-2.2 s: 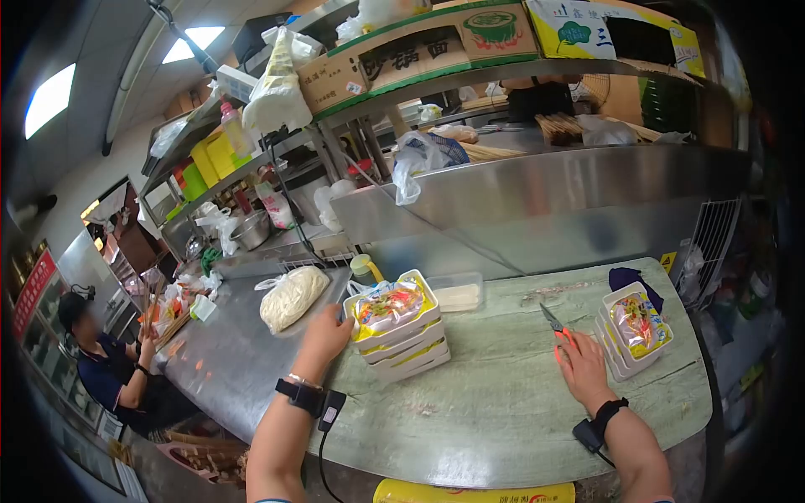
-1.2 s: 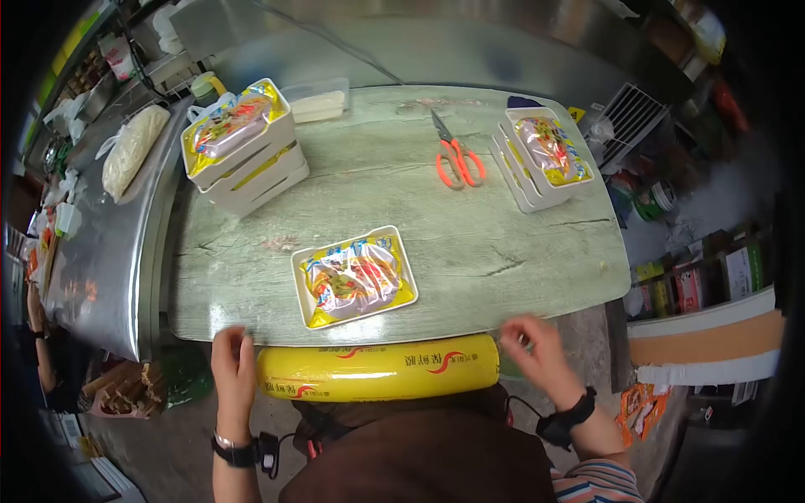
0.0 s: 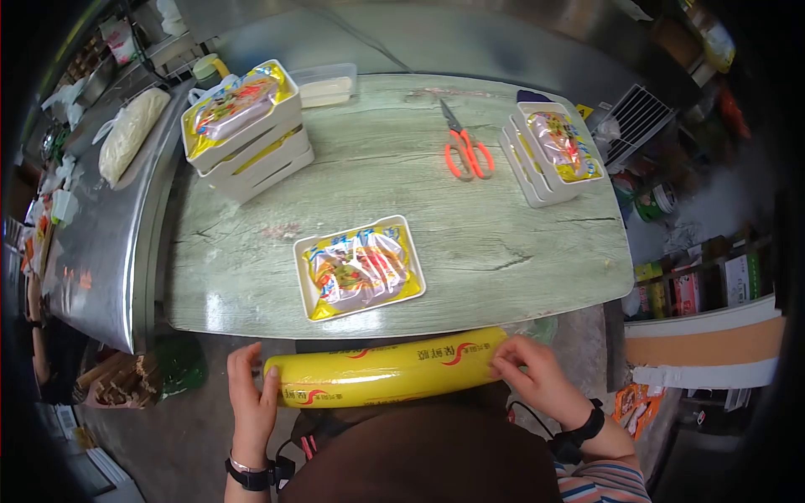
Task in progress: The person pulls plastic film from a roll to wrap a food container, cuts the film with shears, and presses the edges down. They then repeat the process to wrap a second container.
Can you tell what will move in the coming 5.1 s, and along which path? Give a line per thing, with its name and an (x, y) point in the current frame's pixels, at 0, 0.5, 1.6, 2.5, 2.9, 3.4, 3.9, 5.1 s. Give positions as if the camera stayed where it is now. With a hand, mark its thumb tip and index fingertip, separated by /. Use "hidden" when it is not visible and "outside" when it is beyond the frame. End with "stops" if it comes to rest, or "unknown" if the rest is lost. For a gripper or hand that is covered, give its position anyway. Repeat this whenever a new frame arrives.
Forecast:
white tray with yellow noodle packet: (360, 268) (360, 268) (382, 288) stops
left hand: (270, 369)/(260, 351) (377, 386)/(381, 358) (331, 331)/(326, 306) (323, 391)/(316, 376) (347, 404)/(345, 397) (335, 416)/(333, 402) (309, 396)/(303, 384) (243, 457)/(225, 425)
right hand: (495, 371)/(497, 358) (489, 405)/(486, 398) (482, 401)/(483, 392) (485, 396)/(481, 387) (486, 406)/(483, 398) (490, 391)/(488, 382) (486, 378)/(484, 370) (588, 369)/(597, 356)

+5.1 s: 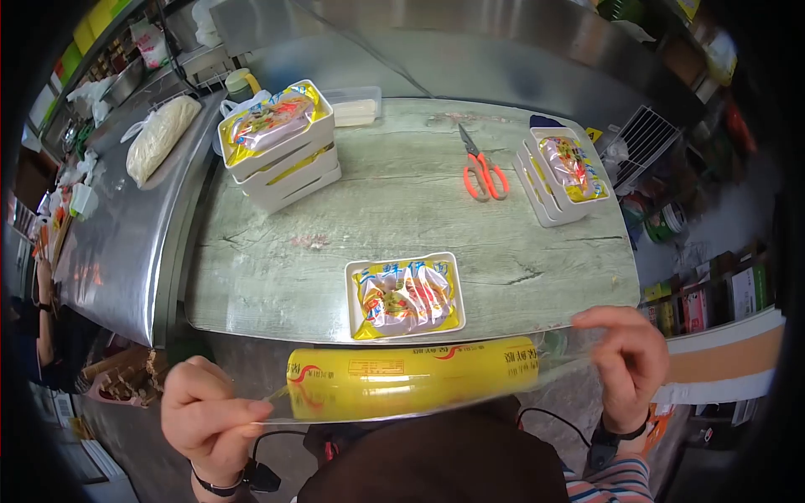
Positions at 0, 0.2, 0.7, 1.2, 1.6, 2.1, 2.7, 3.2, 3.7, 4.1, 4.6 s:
white tray with yellow noodle packet: (404, 297) (404, 297) (404, 297) (404, 297) (404, 297) (409, 304) (412, 320) (414, 320) (417, 318) (418, 316) (412, 313)
left hand: (276, 433)/(260, 404) (246, 329)/(241, 334) (311, 263)/(292, 246) (345, 244)/(332, 246) (349, 240)/(345, 256) (346, 237)/(347, 253) (347, 287)/(363, 280) (350, 288)/(364, 299) (331, 288)/(332, 294) (358, 323)/(354, 307) (359, 322)/(359, 309)
right hand: (591, 356)/(599, 345) (579, 278)/(578, 275) (482, 220)/(488, 211) (449, 227)/(454, 228) (449, 230)/(455, 237) (452, 231)/(456, 237) (457, 272)/(448, 277) (466, 277)/(452, 282) (461, 272)/(450, 282) (461, 271)/(451, 280) (460, 265)/(451, 279)

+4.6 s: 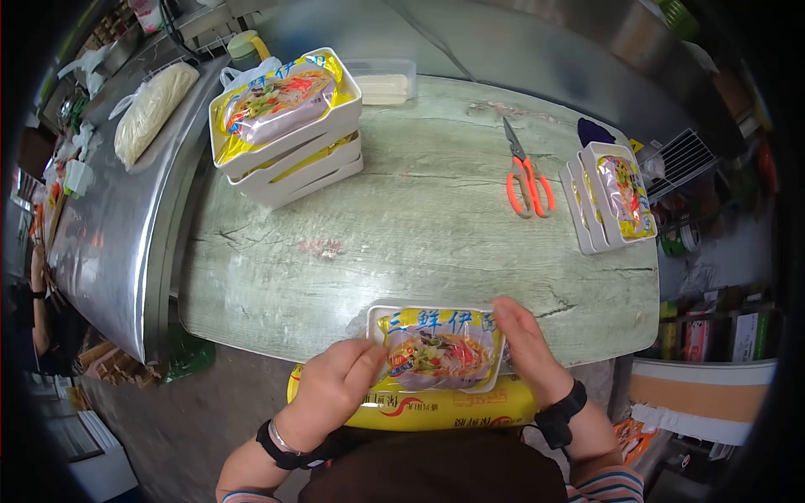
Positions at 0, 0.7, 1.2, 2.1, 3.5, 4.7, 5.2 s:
white tray with yellow noodle packet: (436, 348) (436, 350) (435, 352) (439, 361) (401, 442) (414, 407) (451, 464)
left hand: (378, 364)/(380, 352) (242, 332)/(233, 325) (336, 339)/(338, 320) (335, 328)/(346, 324) (385, 396)/(389, 391) (323, 370)/(343, 358) (339, 455)/(361, 410)
right hand: (499, 306)/(485, 317) (496, 309)/(484, 317) (502, 310)/(485, 318) (509, 317)/(492, 328) (488, 368)/(461, 376) (525, 394)/(501, 386) (451, 408)/(440, 393)

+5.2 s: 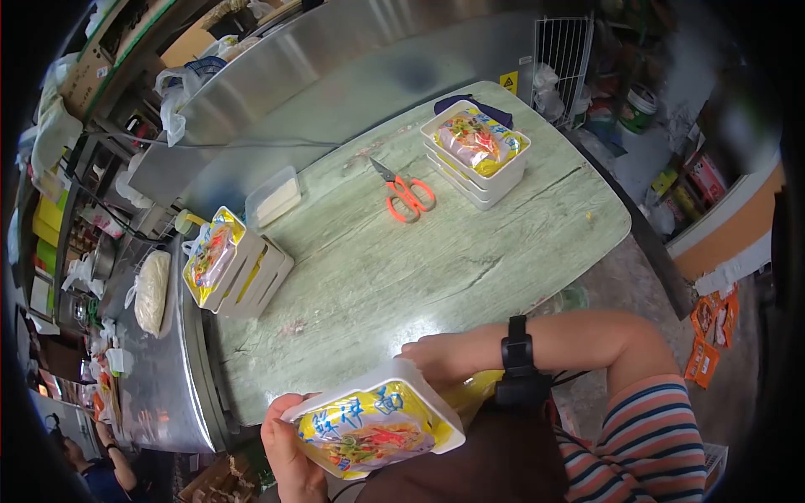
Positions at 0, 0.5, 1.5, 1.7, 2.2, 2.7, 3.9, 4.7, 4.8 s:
white tray with yellow noodle packet: (371, 425) (368, 409) (357, 419) (354, 421) (366, 420) (368, 420) (393, 429) (390, 424) (389, 420)
left hand: (272, 419)/(299, 400) (284, 394)/(313, 386) (273, 407)/(298, 397) (267, 409)/(291, 398) (271, 411)/(292, 401) (278, 414)/(298, 403) (302, 418)/(326, 411) (317, 407)/(339, 398) (317, 404)/(338, 395)
right hand: (419, 394)/(409, 387) (418, 354)/(411, 342) (408, 316)/(408, 327) (426, 290)/(423, 303) (432, 309)/(426, 317) (421, 312)/(419, 319) (403, 356)/(393, 356) (376, 315)/(370, 300) (384, 238)/(385, 218)

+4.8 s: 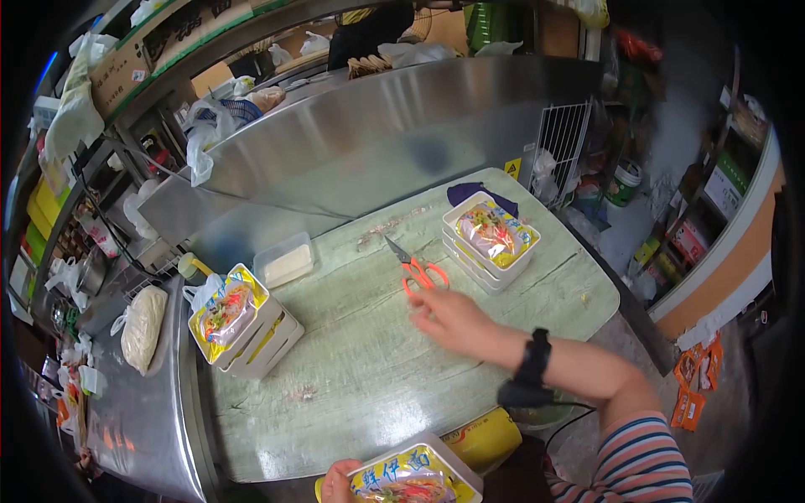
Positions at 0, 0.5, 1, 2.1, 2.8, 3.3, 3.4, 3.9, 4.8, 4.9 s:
white tray with yellow noodle packet: (409, 483) (381, 470) (379, 431) (329, 419) (296, 370) (283, 395) (287, 399) (360, 495) (360, 472) (366, 466)
orange-handled shears: (414, 267) (422, 301) (562, 399) (371, 481) (324, 482) (357, 413) stops
left hand: (338, 469)/(356, 461) (298, 464)/(319, 456) (294, 411)/(320, 406) (248, 385)/(283, 381) (216, 357)/(247, 344) (217, 392)/(247, 380) (220, 395)/(253, 383) (288, 466)/(307, 466) (295, 453)/(315, 452) (302, 448)/(322, 447)
right hand: (415, 321)/(415, 302) (432, 311)/(433, 294) (577, 418)/(560, 382) (388, 490)/(373, 469) (345, 485)/(331, 468) (392, 430)/(376, 411) (383, 431)/(374, 417) (411, 411)/(410, 407) (364, 411)/(354, 399) (376, 431)/(354, 409)

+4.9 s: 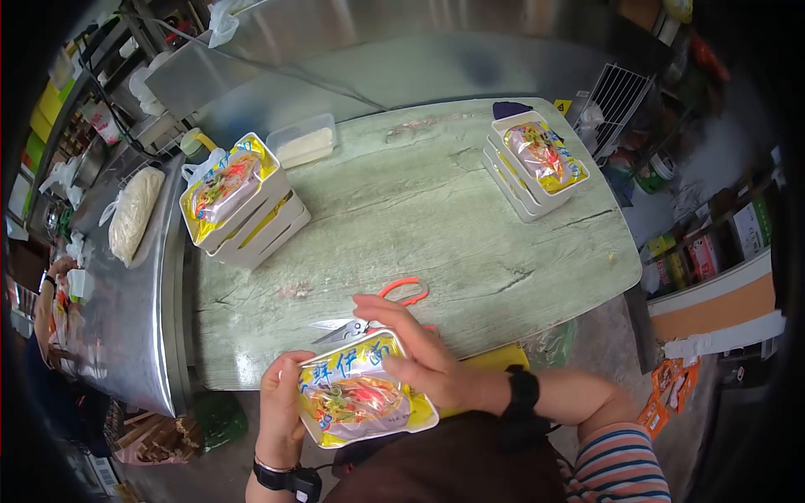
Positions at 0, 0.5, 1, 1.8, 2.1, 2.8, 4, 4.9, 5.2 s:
white tray with yellow noodle packet: (361, 391) (359, 386) (401, 354) (447, 338) (463, 411) (443, 433) (411, 414) (418, 422) (430, 414)
left hand: (287, 358)/(310, 359) (290, 350)/(309, 350) (281, 334)/(312, 310) (345, 395)/(347, 389) (348, 396)/(351, 388) (377, 410)/(379, 406) (339, 368)/(377, 363) (422, 352)/(431, 327) (440, 368)/(445, 315)
right hand: (387, 350)/(363, 316) (394, 314)/(394, 314) (412, 301)/(414, 317) (455, 283)/(447, 303) (450, 348)/(443, 353) (435, 372)/(431, 378) (421, 366)/(416, 363) (409, 389)/(414, 372) (422, 376)/(424, 362)

